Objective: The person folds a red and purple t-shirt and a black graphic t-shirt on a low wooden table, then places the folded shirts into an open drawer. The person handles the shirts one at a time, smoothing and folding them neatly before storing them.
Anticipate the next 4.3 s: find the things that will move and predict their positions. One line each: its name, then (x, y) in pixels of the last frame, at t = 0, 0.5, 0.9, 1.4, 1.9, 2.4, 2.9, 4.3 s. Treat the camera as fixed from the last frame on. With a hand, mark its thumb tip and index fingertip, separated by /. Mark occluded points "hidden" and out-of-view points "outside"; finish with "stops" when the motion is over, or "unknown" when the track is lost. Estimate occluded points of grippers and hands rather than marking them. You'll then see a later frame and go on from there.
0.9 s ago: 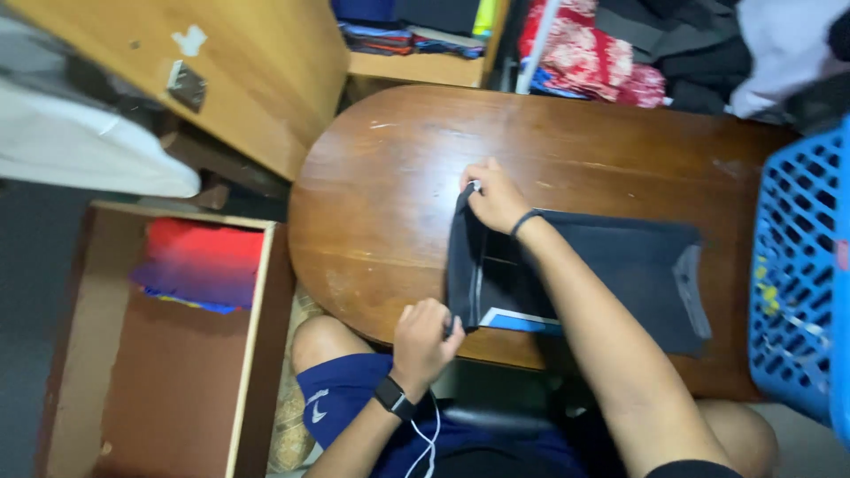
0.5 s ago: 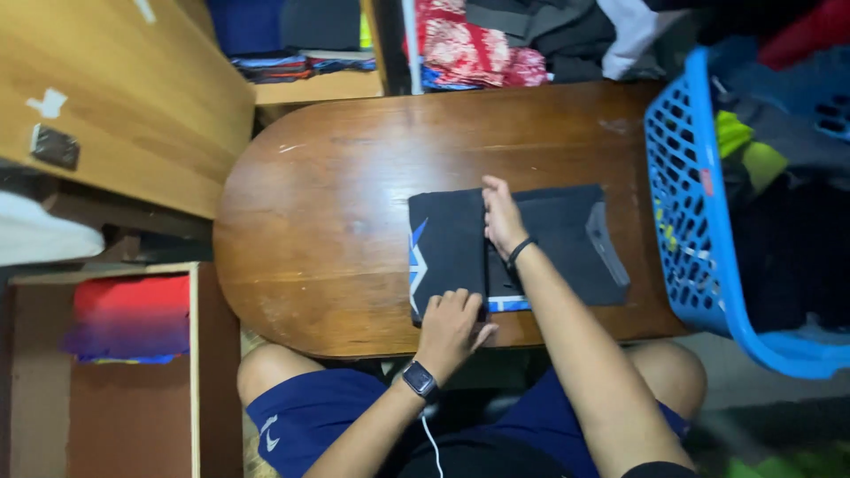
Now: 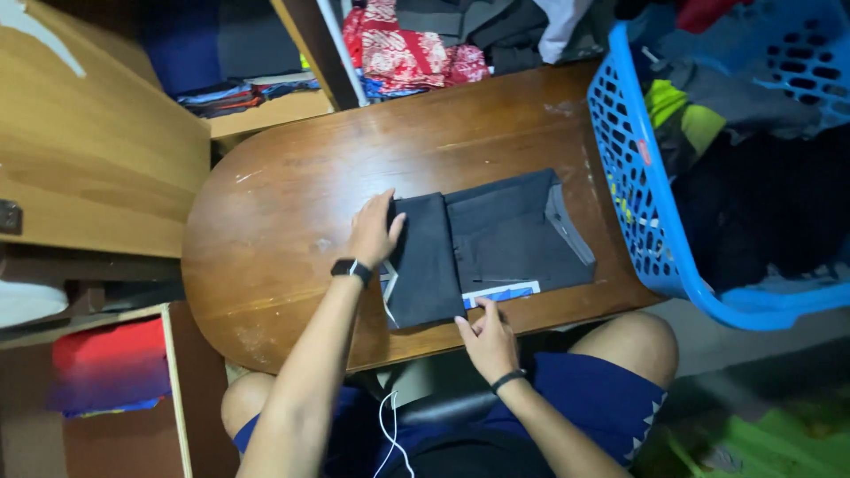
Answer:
black t-shirt with blue and white graphic: (483, 252) (414, 242) (396, 257) (390, 251) (395, 257) (401, 257) (396, 265) (375, 245)
left hand: (400, 219)/(393, 196) (364, 296)/(349, 310) (379, 312)/(364, 297) (416, 322)/(402, 283) (392, 380)/(394, 326) (385, 365)/(380, 346) (377, 376)/(379, 368) (332, 257)/(331, 243)
right hand: (459, 320)/(476, 303) (460, 267)/(465, 253) (465, 278)/(471, 259) (422, 320)/(423, 275) (462, 354)/(452, 303) (477, 348)/(468, 321) (476, 350)/(470, 327) (426, 233)/(420, 213)

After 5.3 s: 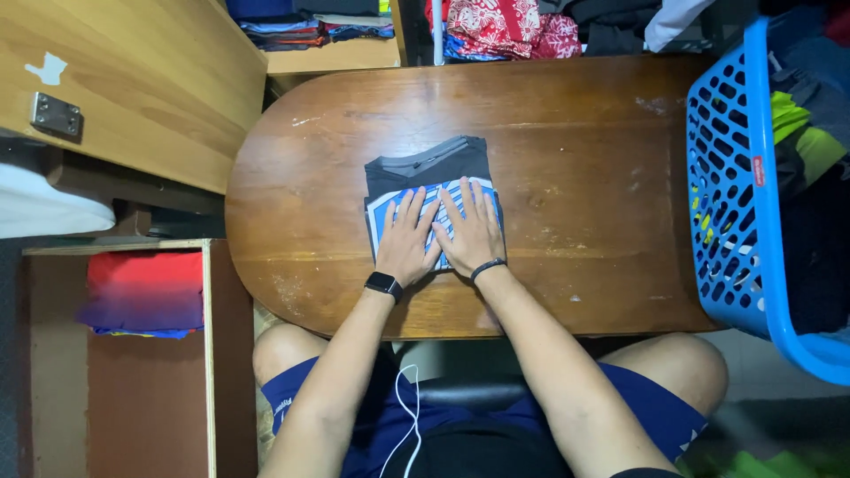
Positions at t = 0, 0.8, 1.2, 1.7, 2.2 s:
black t-shirt with blue and white graphic: (432, 207) (431, 215) (438, 254) (431, 229) (434, 225)
left hand: (439, 236)/(439, 201) (393, 274)/(394, 259) (375, 250)/(362, 237) (386, 227)/(374, 209) (421, 268)/(411, 232)
right hand: (434, 222)/(443, 190) (488, 260)/(483, 242) (503, 237)/(511, 214) (478, 220)/(481, 201) (435, 254)/(448, 215)

